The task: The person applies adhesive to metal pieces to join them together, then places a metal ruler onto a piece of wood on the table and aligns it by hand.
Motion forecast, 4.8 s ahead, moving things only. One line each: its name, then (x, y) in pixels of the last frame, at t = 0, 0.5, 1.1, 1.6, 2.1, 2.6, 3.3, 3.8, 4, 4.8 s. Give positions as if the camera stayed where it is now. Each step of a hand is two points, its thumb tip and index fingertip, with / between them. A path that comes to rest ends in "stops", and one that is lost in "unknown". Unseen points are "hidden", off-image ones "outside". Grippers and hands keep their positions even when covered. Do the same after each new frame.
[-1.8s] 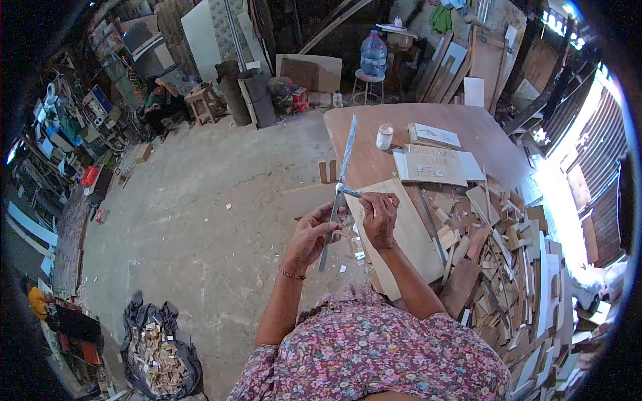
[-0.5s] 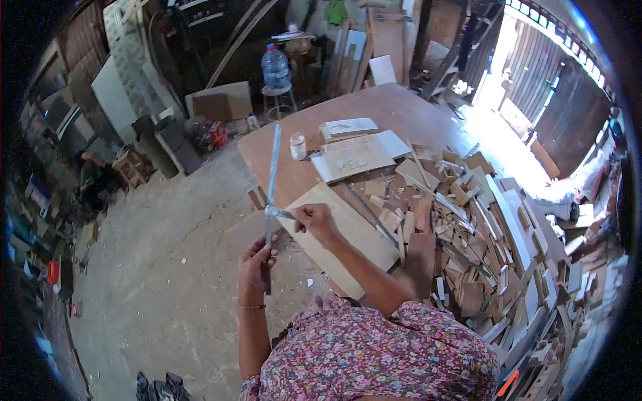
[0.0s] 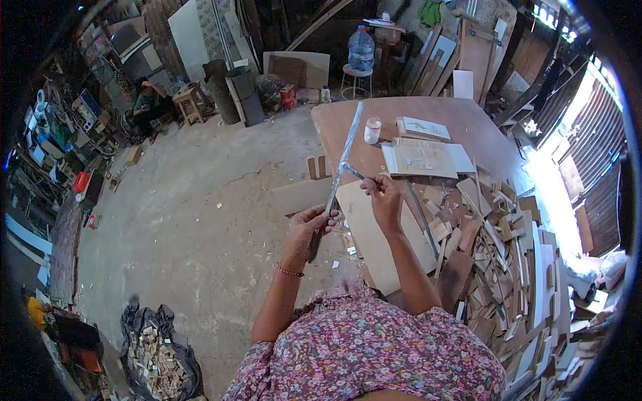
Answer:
long thin metal strip: (338, 175) (335, 177) (332, 178) (329, 178) stops
small glue applicator: (356, 173) (347, 186) (347, 180) (339, 191) (338, 186) (343, 173) (340, 189) (331, 201) (352, 171) (332, 181)
right hand: (367, 179)/(367, 181) (359, 186)/(357, 196) (360, 183)/(360, 183) (353, 198)/(352, 194) (350, 196)/(349, 192) (358, 185)/(354, 175) (351, 202)/(349, 193) (347, 206)/(346, 202) (359, 180)/(360, 180) (345, 187)/(345, 184)

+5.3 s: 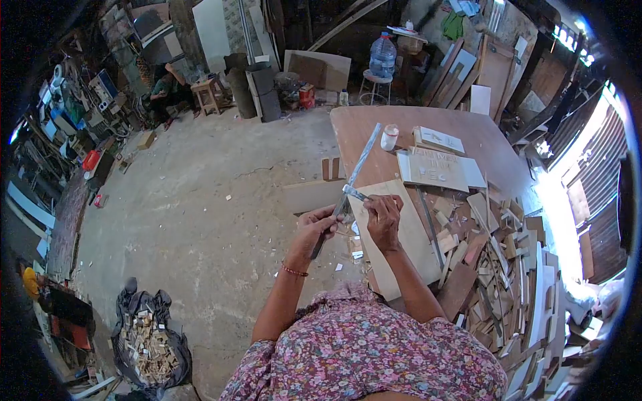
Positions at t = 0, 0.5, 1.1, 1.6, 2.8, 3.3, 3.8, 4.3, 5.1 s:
long thin metal strip: (349, 186) (350, 184) (348, 184) (345, 185) (345, 178) (344, 182) (345, 182) (338, 170) (339, 170)
small glue applicator: (358, 195) (356, 192) (357, 190) (352, 194) (345, 197) (340, 192) (347, 195) (352, 192) (355, 188)
left hand: (334, 218)/(339, 209) (337, 218)/(340, 208) (334, 217)/(338, 207) (331, 216)/(337, 207) (333, 217)/(336, 207) (333, 218)/(336, 212) (329, 217)/(334, 211) (326, 211)/(330, 206) (322, 211)/(329, 206)
right hand: (370, 204)/(370, 204) (368, 194)/(367, 195) (366, 196)/(364, 199) (362, 201)/(365, 199) (355, 202)/(357, 201) (352, 202)/(351, 195) (361, 207)/(356, 199) (362, 194)/(360, 194) (364, 194)/(364, 192)

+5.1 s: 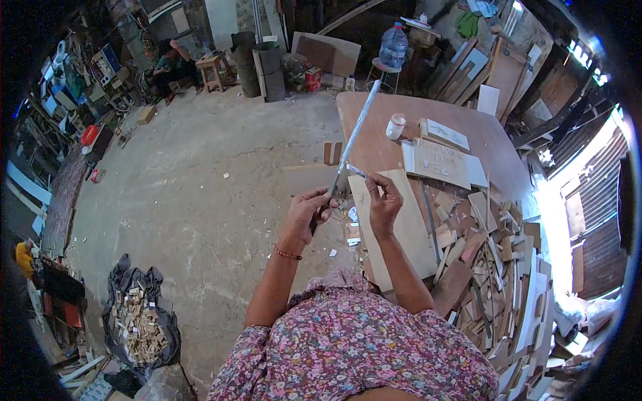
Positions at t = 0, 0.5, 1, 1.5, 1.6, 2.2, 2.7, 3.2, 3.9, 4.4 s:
small glue applicator: (361, 173) (345, 182) (349, 174) (351, 172) (344, 179) (344, 177) (345, 180) (341, 181) (343, 182) (359, 164)
right hand: (370, 180)/(371, 178) (355, 190)/(356, 188) (360, 183)/(360, 180) (360, 183)/(359, 179) (355, 193)/(352, 188) (353, 182)/(354, 181) (359, 178)/(356, 179) (352, 179)/(349, 186) (353, 179)/(352, 184) (364, 170)/(366, 169)

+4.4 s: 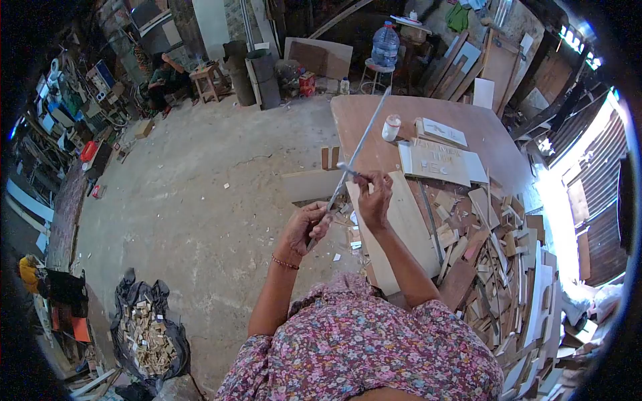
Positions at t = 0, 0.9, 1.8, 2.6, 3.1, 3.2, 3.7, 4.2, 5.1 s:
long thin metal strip: (348, 168) (354, 161) (336, 151) (353, 118) (375, 107) (375, 108) (375, 111) (371, 101) (349, 113)
small glue applicator: (353, 172) (374, 136) (346, 185) (366, 132) (399, 113) (397, 116) (399, 115) (400, 109) (354, 149)
left hand: (322, 206)/(327, 208) (322, 209)/(325, 209) (319, 192)/(325, 189) (343, 141)/(346, 141) (370, 124)/(372, 125) (372, 123)/(373, 124) (370, 127)/(371, 127) (363, 123)/(366, 122) (336, 164)/(341, 162)
right hand: (358, 178)/(360, 177) (379, 137)/(379, 143) (353, 187)/(354, 191) (371, 138)/(372, 137) (400, 114)/(400, 114) (399, 117)/(399, 118) (401, 115)/(403, 114) (405, 110)/(405, 111) (364, 152)/(363, 149)

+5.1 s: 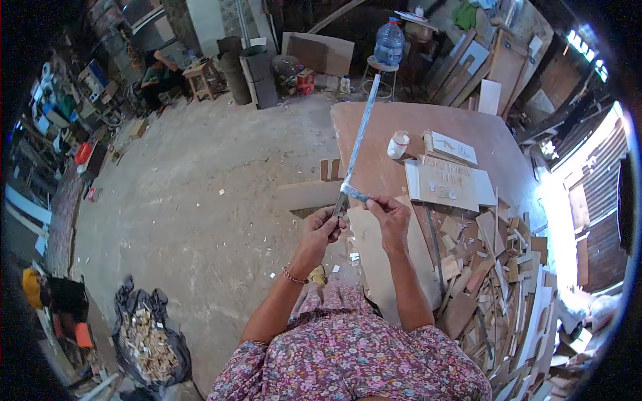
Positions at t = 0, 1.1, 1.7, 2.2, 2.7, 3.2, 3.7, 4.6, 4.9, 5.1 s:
long thin metal strip: (355, 150) (349, 194) (330, 212) (333, 212) (336, 213) (337, 215) (332, 213) (337, 217) (347, 211) (345, 208)
small glue applicator: (359, 195) (341, 247) (337, 247) (336, 243) (343, 233) (353, 219) (328, 248) (330, 247) (353, 216) (357, 209)
left hand: (338, 217)/(344, 211) (321, 265)/(328, 260) (318, 270)/(326, 258) (312, 270)/(322, 258) (315, 275)/(323, 264) (312, 274)/(322, 262) (312, 273)/(321, 260) (318, 268)/(325, 260) stops
right hand: (371, 200)/(370, 196) (360, 251)/(358, 248) (350, 257)/(353, 250) (351, 256)/(350, 250) (361, 245)/(357, 239) (366, 229)/(368, 226) (343, 254)/(345, 250) (346, 258)/(344, 255) (365, 225)/(364, 222) (368, 217)/(370, 214)

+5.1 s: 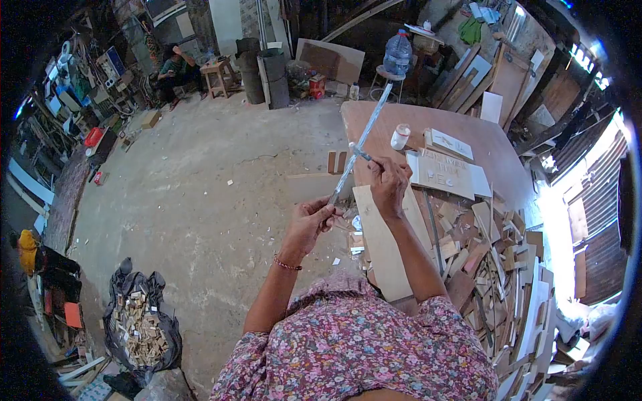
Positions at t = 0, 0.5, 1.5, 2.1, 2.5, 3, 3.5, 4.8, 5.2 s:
long thin metal strip: (356, 152) (349, 156) (342, 151) (337, 144) (335, 148) (344, 148) (369, 156) (490, 362) (496, 366)
small glue applicator: (365, 156) (343, 180) (350, 163) (341, 157) (341, 157) (347, 162) (369, 171) (455, 387) (463, 389)
left hand: (332, 206)/(337, 201) (329, 202)/(337, 195) (329, 207)/(335, 192) (335, 219)/(340, 209) (334, 223)/(338, 211) (330, 205)/(345, 207) (356, 197)/(364, 202) (469, 368)/(470, 373) (478, 366)/(478, 372)
right hand: (374, 163)/(375, 161) (353, 192)/(354, 186) (355, 170)/(351, 169) (344, 165)/(340, 161) (344, 164)/(340, 162) (353, 169)/(348, 165) (374, 179)/(368, 176) (452, 398)/(458, 395) outside/(461, 399)

